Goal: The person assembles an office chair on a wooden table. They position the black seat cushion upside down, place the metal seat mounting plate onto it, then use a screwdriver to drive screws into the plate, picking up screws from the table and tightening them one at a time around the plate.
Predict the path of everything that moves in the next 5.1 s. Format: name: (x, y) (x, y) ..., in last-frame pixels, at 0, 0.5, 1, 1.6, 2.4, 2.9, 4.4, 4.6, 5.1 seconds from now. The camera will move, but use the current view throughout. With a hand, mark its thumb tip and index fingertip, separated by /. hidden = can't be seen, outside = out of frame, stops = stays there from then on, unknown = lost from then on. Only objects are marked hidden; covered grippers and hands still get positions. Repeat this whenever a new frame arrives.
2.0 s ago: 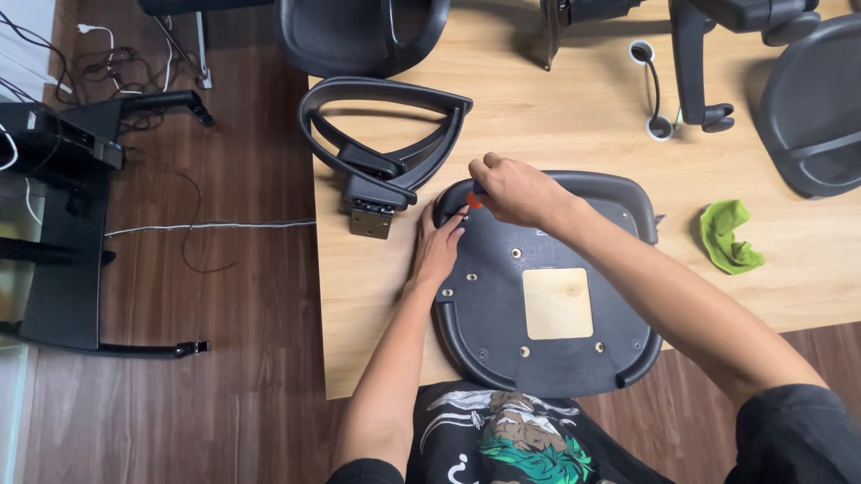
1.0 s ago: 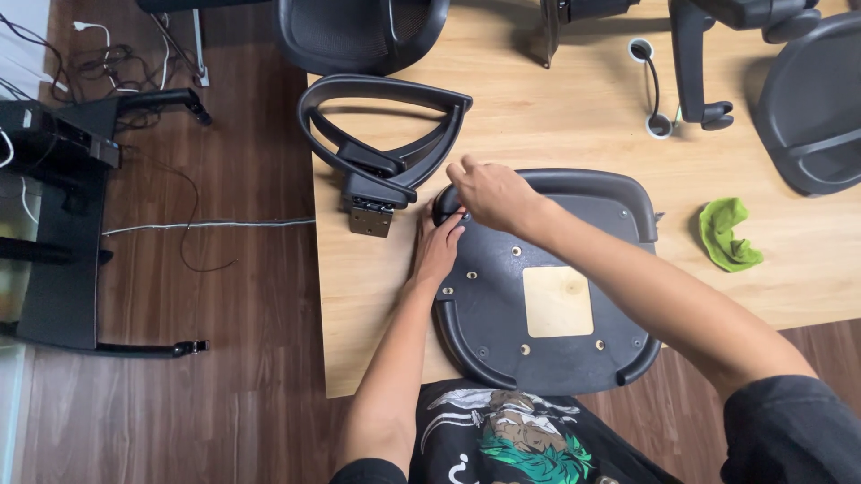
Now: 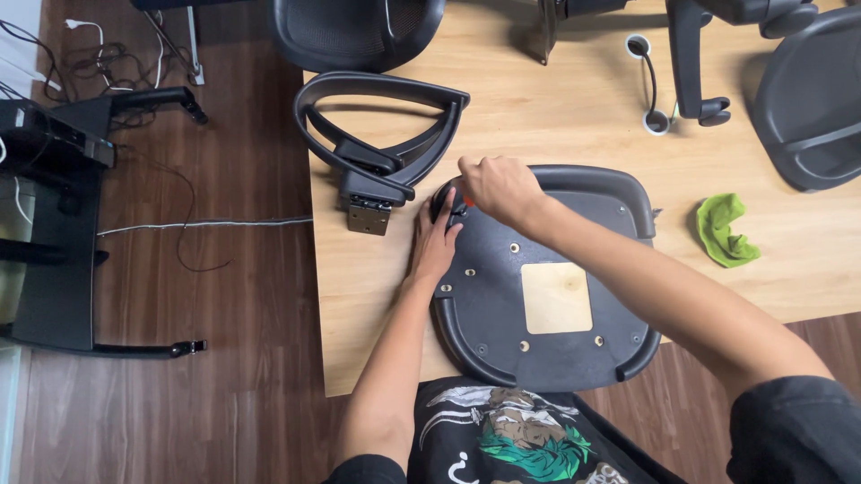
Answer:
orange and blue screwdriver: (468, 200) (463, 201) (462, 201) (455, 202) (460, 201) (465, 200) (473, 194) (476, 193) (593, 171)
black seat cushion: (545, 277) (545, 277) (545, 277) (545, 277) (545, 277) (545, 277) (545, 277) (545, 277) (574, 266)
left hand: (460, 224)/(451, 190) (461, 225)/(451, 192) (461, 225)/(451, 190) (461, 224)/(451, 195) (461, 225)/(450, 189) (463, 224)/(452, 189) (460, 223)/(440, 185) (461, 220)/(442, 182) (498, 199)/(501, 162)
right hand: (461, 182)/(477, 172) (452, 180)/(473, 169) (454, 184)/(478, 170) (448, 191)/(469, 168) (473, 193)/(462, 176) (478, 199)/(467, 178) (466, 177)/(500, 176) (473, 196)/(489, 174) (604, 180)/(624, 165)

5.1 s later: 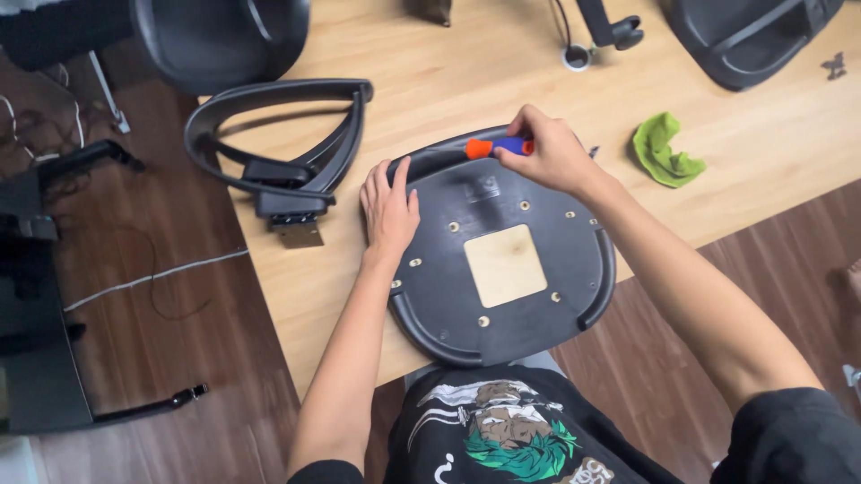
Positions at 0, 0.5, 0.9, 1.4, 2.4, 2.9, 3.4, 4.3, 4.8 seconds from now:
orange and blue screwdriver: (487, 148) (578, 143) (576, 129) (536, 125) (535, 109) (558, 172) (568, 225) (623, 223) (638, 235)
small screw: hidden hidden hidden hidden hidden (573, 184) (578, 250) (589, 260) (596, 266)
left hand: (413, 194)/(403, 156) (535, 141)/(536, 120) (499, 147)/(511, 122) (499, 152)/(500, 134) (510, 183)/(510, 169) (527, 191)/(523, 183) (541, 235)/(538, 226) (550, 258)/(552, 249) (543, 259)/(540, 223)
right hand: (499, 155)/(516, 134) (589, 152)/(575, 143) (566, 141)/(565, 139) (533, 136)/(536, 128) (529, 121)/(530, 116) (540, 188)/(543, 185) (551, 241)/(552, 241) (630, 234)/(628, 213) (642, 244)/(643, 220)

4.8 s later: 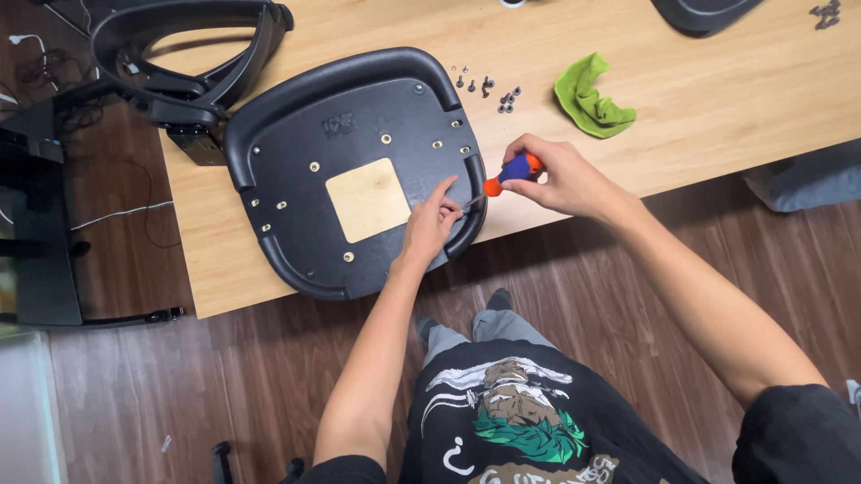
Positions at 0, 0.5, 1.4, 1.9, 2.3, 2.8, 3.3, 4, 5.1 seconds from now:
orange and blue screwdriver: (503, 179) (487, 185) (498, 178) (497, 176) (499, 176) (485, 187) (479, 192) (476, 205) (468, 216)
left hand: (459, 215)/(454, 177) (462, 217)/(457, 179) (465, 221)/(460, 206) (462, 215)/(459, 203) (464, 214)/(460, 204) (462, 215)/(462, 197) (448, 215)/(438, 185) (447, 211)/(434, 175) (447, 214)/(433, 176)
right hand: (506, 188)/(510, 162) (489, 196)/(490, 168) (492, 176)/(504, 158) (494, 176)/(508, 155) (494, 173)/(514, 155) (478, 196)/(487, 169) (477, 203)/(480, 177) (470, 196)/(499, 186) (475, 217)/(466, 195)

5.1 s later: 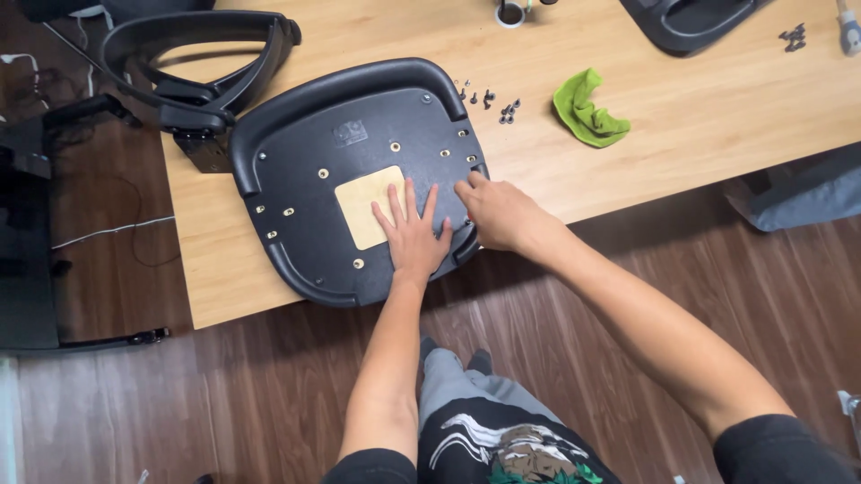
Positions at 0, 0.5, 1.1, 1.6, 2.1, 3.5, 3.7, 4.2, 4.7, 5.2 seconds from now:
orange and blue screwdriver: (471, 218) hidden hidden (463, 199) (475, 211) (475, 210) (474, 210) (472, 212) (470, 214) (477, 208)
right hand: (478, 219)/(469, 197) (449, 222)/(460, 186) (454, 203)/(476, 183) (452, 199)/(468, 185) (474, 212)/(482, 194) (483, 214)/(479, 190) (480, 212)/(480, 197) (473, 222)/(464, 191) (462, 198)/(486, 195) (482, 206)/(484, 194)

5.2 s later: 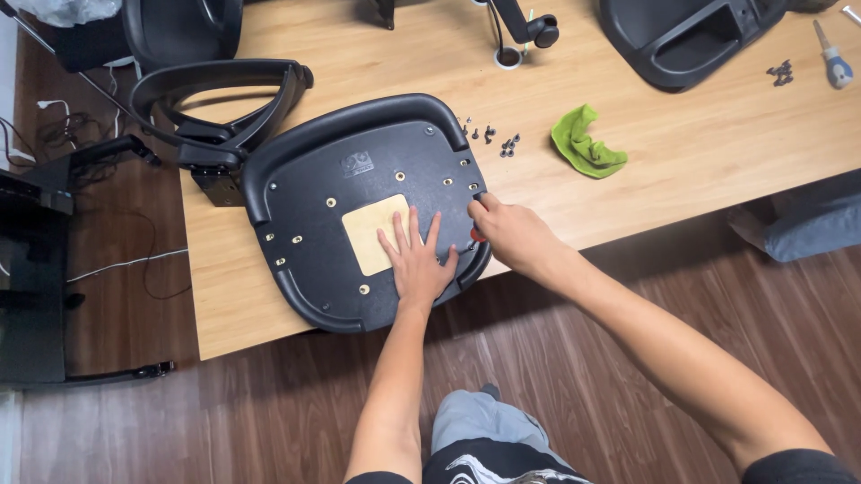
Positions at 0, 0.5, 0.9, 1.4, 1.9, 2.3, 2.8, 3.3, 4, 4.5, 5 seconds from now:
right hand: (482, 231)/(484, 219) (457, 242)/(468, 216) (461, 232)/(482, 217) (474, 238)/(478, 219) (470, 213)/(493, 215) (477, 239)/(479, 222) (480, 234)/(484, 211) (463, 229)/(488, 218) (468, 218)/(490, 208) (491, 234)/(491, 214) (468, 224)/(490, 215)

